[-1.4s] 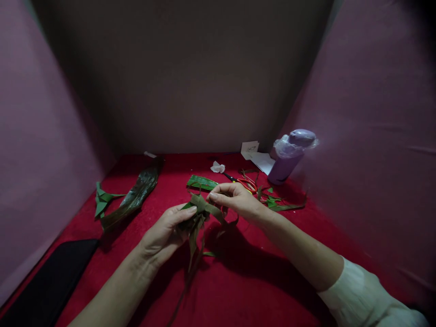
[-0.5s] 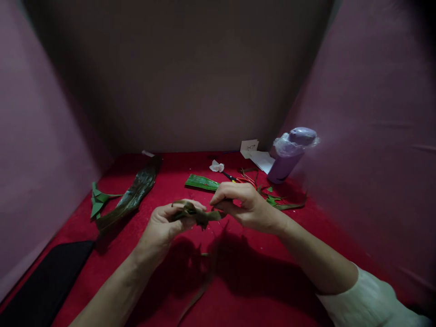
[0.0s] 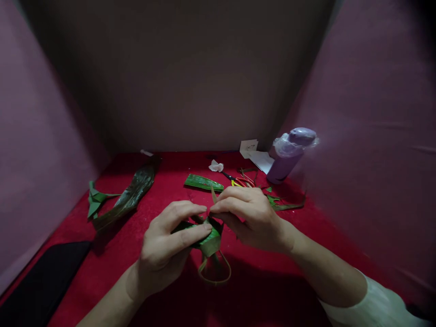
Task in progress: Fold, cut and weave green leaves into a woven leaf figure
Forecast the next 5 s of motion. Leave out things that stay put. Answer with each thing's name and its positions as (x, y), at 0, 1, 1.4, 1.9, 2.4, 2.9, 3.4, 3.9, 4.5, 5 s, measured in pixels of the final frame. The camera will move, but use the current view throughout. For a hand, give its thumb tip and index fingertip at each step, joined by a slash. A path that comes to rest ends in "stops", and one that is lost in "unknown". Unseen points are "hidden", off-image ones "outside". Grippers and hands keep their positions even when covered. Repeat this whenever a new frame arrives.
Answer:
woven green leaf figure: (207, 236) (208, 235) (207, 232) (207, 233) (205, 232) (196, 211) (196, 211) (197, 214) (196, 216) (201, 222)
left hand: (197, 235)/(214, 231) (197, 234)/(216, 226) (198, 234)/(217, 221) (201, 233)/(219, 222) (197, 233)/(214, 220) (197, 215)/(199, 209) (197, 215)/(198, 207) (200, 219)/(203, 216) (198, 220)/(200, 211) (198, 228)/(202, 217)
right hand: (220, 212)/(213, 215) (222, 219)/(212, 225) (222, 216)/(215, 222) (221, 221)/(213, 227) (221, 221)/(213, 228) (230, 185)/(218, 197) (230, 180)/(220, 196) (227, 196)/(223, 201) (222, 208)/(221, 204) (217, 217)/(220, 215)

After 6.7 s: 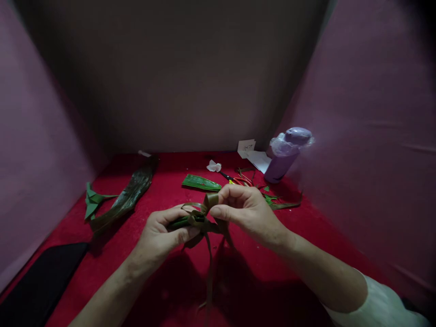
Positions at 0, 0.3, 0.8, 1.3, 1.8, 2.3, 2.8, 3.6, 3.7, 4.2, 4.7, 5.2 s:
woven green leaf figure: (197, 221) (196, 218) (195, 219) (201, 224) (197, 220) (191, 215) (186, 208) (197, 217) (198, 218) (197, 225) (196, 227) (193, 226)
left hand: (197, 230)/(201, 220) (194, 227)/(197, 217) (195, 227)/(198, 217) (203, 232)/(206, 228) (198, 227)/(198, 208) (192, 223)/(191, 207) (187, 214)/(183, 202) (200, 225)/(201, 215) (200, 224)/(201, 213) (199, 233)/(197, 205) (201, 239)/(197, 215) (195, 234)/(189, 216)
right hand: (210, 211)/(221, 211) (215, 206)/(218, 208) (216, 204)/(218, 197) (212, 214)/(213, 211) (213, 208)/(209, 202) (221, 212)/(219, 203) (232, 205)/(229, 199) (211, 207)/(220, 204) (209, 208)/(218, 207) (204, 216)/(220, 211) (203, 224)/(207, 212) (209, 219)/(205, 217)

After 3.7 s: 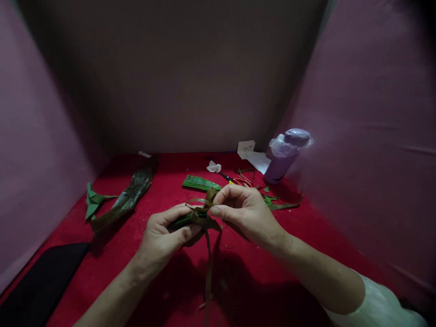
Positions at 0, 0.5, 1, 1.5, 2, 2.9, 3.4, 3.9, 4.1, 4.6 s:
woven green leaf figure: (198, 218) (198, 224) (196, 227) (194, 226) (196, 223) (200, 224) (204, 224) (202, 221) (201, 221) (197, 217)
left hand: (201, 224)/(202, 213) (200, 232)/(198, 205) (201, 238)/(197, 215) (196, 234)/(189, 215) (200, 232)/(195, 209) (201, 233)/(199, 211) (206, 232)/(205, 218) (202, 231)/(199, 216) (202, 229)/(198, 214) (199, 223)/(195, 209)
right hand: (209, 208)/(218, 207) (204, 216)/(221, 211) (204, 223)/(207, 212) (210, 219)/(206, 216) (207, 212)/(220, 209) (211, 200)/(206, 197) (211, 201)/(207, 201) (212, 201)/(211, 197) stops

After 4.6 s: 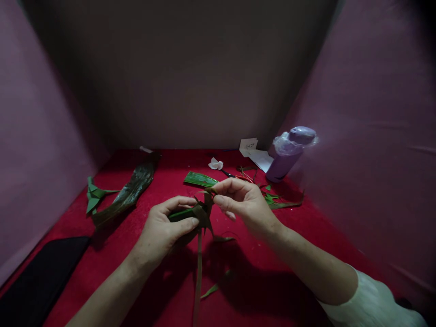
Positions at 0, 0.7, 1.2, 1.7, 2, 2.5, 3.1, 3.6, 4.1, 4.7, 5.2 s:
woven green leaf figure: (200, 213) (199, 214) (197, 211) (200, 215) (198, 213) (196, 213) (195, 214) (194, 216) (193, 217) (199, 218) (203, 223)
left hand: (201, 219)/(198, 206) (198, 220)/(203, 197) (196, 218)/(202, 195) (202, 222)/(202, 203) (202, 219)/(202, 206) (196, 219)/(202, 207) (194, 217)/(202, 206) (191, 219)/(196, 198) (200, 219)/(200, 199) (202, 226)/(200, 197) (205, 233)/(205, 201)
right hand: (215, 197)/(215, 192) (211, 202)/(210, 199) (213, 198)/(207, 196) (211, 200)/(208, 198) (211, 200)/(210, 197) (210, 202)/(208, 201) (209, 209)/(205, 203) (208, 211)/(201, 203) (207, 214)/(201, 207) (210, 207)/(208, 216) (215, 215)/(218, 219)

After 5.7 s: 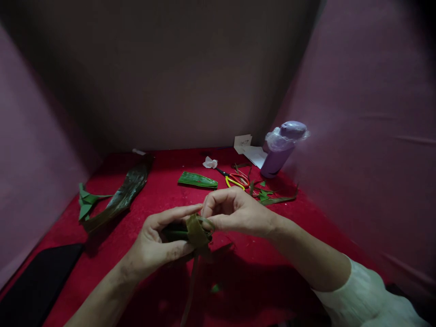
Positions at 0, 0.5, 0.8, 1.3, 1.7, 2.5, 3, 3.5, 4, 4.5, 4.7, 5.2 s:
woven green leaf figure: (194, 232) (193, 228) (189, 227) (190, 226) (186, 225) (177, 215) (178, 215) (181, 221) (184, 222) (178, 218) (180, 224) (198, 241)
left hand: (198, 242)/(199, 209) (195, 241)/(194, 206) (191, 239)/(187, 208) (190, 237)/(185, 212) (186, 234)/(184, 209) (174, 228)/(171, 197) (177, 227)/(175, 198) (180, 232)/(179, 204) (181, 236)/(181, 208) (178, 230)/(176, 204) (182, 234)/(176, 221) (181, 263)/(175, 247)
right hand: (205, 226)/(208, 224) (203, 224)/(210, 226) (204, 228)/(207, 226) (205, 226)/(210, 229) (207, 225)/(202, 230) (201, 224)/(190, 217) (202, 226)/(194, 214) (203, 232)/(194, 216) (204, 228)/(199, 225) (195, 223)/(197, 227) (205, 225)/(199, 229) (212, 228)/(198, 229)

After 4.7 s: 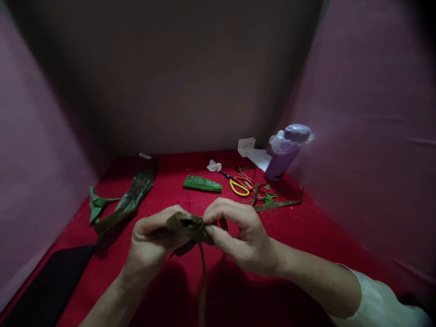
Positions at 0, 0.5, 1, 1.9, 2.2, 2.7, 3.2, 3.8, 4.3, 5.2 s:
woven green leaf figure: (187, 227) (205, 244) (204, 242) (202, 237) (198, 229) (192, 220) (187, 219) (191, 220) stops
left hand: (189, 237)/(183, 224) (188, 266)/(183, 250) (184, 263)/(197, 257) unknown
right hand: (211, 228)/(205, 233) (218, 231)/(204, 232) (222, 226)/(209, 227) (220, 218)/(215, 218) (219, 217)/(215, 217) (220, 217)/(216, 218) (219, 216)/(214, 217) (207, 215)/(201, 211) (205, 217)/(206, 221) (208, 217)/(204, 217)

